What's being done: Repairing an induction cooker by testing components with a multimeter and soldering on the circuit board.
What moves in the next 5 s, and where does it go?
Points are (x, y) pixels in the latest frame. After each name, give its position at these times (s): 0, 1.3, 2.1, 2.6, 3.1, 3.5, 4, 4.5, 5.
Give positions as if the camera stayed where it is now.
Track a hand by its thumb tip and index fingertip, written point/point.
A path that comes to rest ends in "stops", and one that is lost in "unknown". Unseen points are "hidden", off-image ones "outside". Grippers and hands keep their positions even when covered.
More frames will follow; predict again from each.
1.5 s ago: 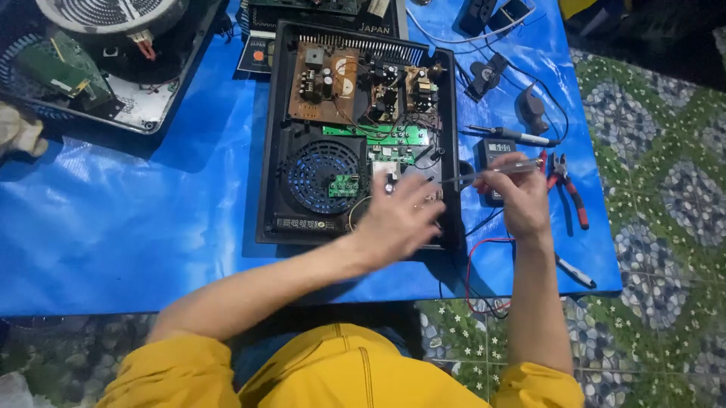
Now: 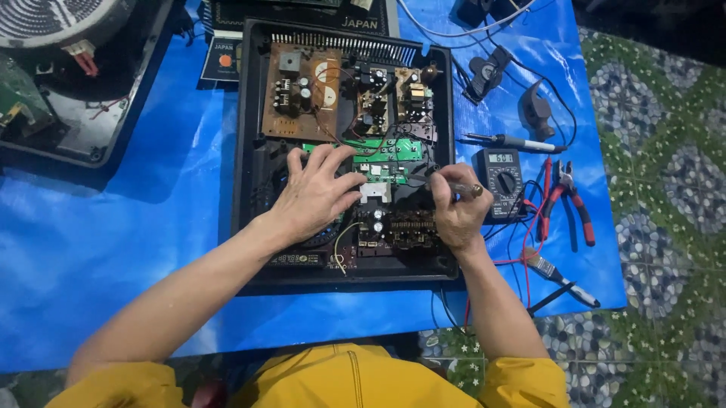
right hand: (438, 171)/(436, 177) (431, 172)/(427, 174) (430, 170)/(428, 168) (433, 165)/(431, 161) (433, 165)/(431, 162) (431, 169)/(427, 167) (432, 171)/(428, 170) (436, 169)/(431, 175) (431, 172)/(426, 176)

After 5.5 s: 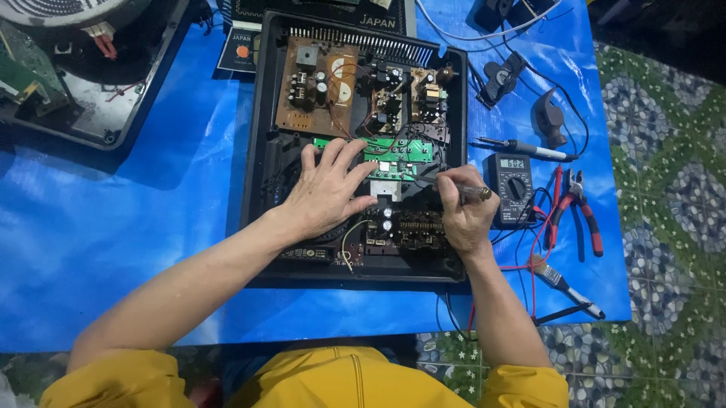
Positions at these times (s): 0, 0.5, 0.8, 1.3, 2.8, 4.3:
clear-handled tester screwdriver: (463, 189) (461, 191) (458, 192) stops
right hand: (444, 173)/(437, 177) (441, 174)/(436, 178) (440, 178)/(437, 178) (435, 179)/(436, 177) stops

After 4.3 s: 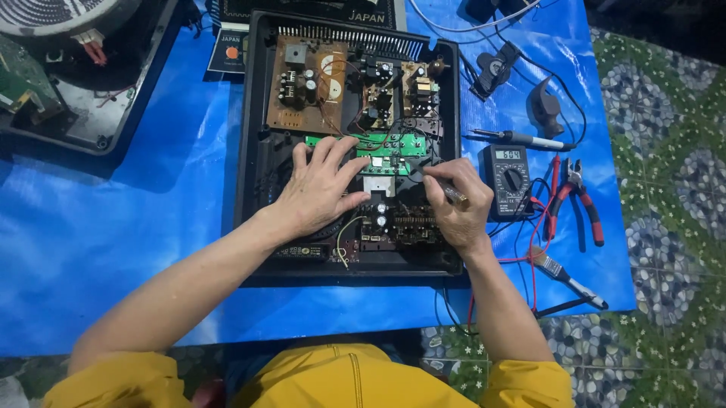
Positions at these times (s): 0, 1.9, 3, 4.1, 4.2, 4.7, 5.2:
clear-handled tester screwdriver: (446, 188) (336, 147) (347, 191) (338, 185) (337, 179) (345, 185) (379, 197)
left hand: (366, 197)/(366, 161) (350, 119)/(356, 149) (362, 162)/(364, 191) (352, 150)/(354, 178) (352, 149)/(353, 178) (356, 148)/(359, 169) (382, 157)/(388, 173)
right hand: (424, 173)/(426, 170) outside (454, 341)/(454, 341) (651, 339)/(652, 339) (638, 284)/(621, 285) (582, 220)/(565, 189) (370, 207)/(369, 181)

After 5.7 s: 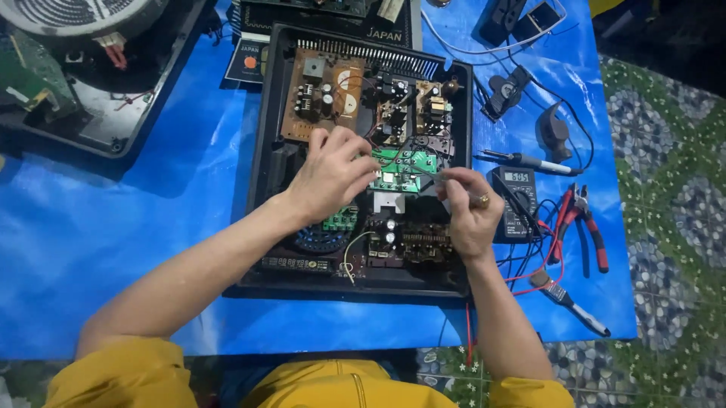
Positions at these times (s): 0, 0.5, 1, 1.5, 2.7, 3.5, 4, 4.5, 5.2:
clear-handled tester screwdriver: (462, 192) (457, 196) (456, 201) (449, 204) (456, 199) (454, 200) (432, 213) (431, 211) (443, 210)
left hand: (378, 173)/(374, 167) (370, 182)/(373, 167) (372, 185)/(374, 166) (376, 188)/(379, 168) stops
right hand: (449, 179)/(441, 173) (443, 180)/(435, 177) (442, 183)/(432, 179) (434, 189)/(427, 183) (444, 185)/(437, 183) (438, 186)/(431, 184) (418, 198)/(415, 195) (418, 197)/(413, 195) (427, 193)/(422, 191)

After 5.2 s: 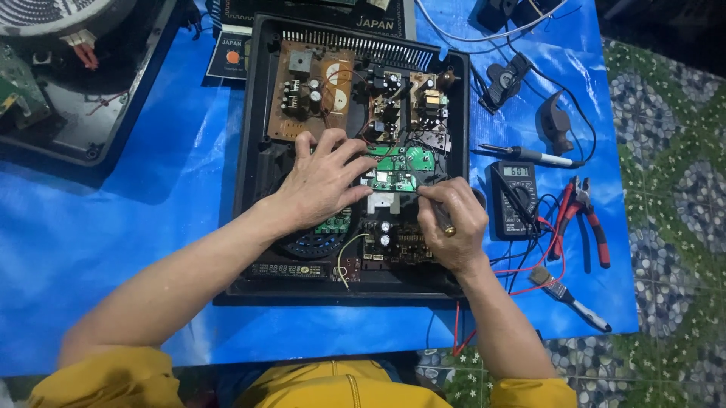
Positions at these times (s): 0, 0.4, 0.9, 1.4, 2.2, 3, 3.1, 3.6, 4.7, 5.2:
clear-handled tester screwdriver: (439, 213) (437, 210) (442, 210) (441, 209) (440, 211) (447, 194) (447, 195) (448, 199) (445, 199) (440, 203)
left hand: (371, 191)/(367, 165) (370, 190)/(367, 166) (370, 191)/(368, 166) (370, 191)/(368, 166) (370, 190)/(368, 166) (368, 215)/(365, 196) (369, 216)/(365, 197) (371, 219)/(366, 204) (370, 224)/(367, 216) (370, 234)/(369, 221)
right hand: (422, 195)/(416, 193) (424, 192)/(417, 189) (427, 192)/(421, 190) (426, 193)/(420, 191) (422, 192)/(420, 191) (443, 182)/(433, 189) (441, 183)/(432, 190) (441, 188)/(429, 198) (446, 186)/(432, 197) (437, 188)/(426, 202)

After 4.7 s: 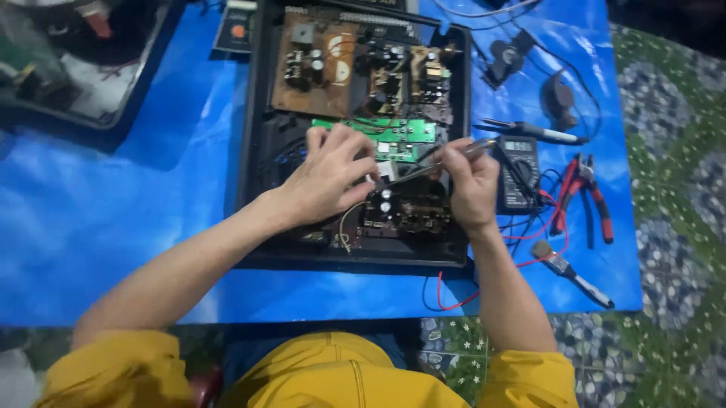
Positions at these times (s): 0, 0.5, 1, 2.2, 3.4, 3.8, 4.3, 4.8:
right hand: (445, 148)/(432, 161) (437, 150)/(426, 166) (439, 148)/(432, 164) (430, 157)/(424, 159) stops

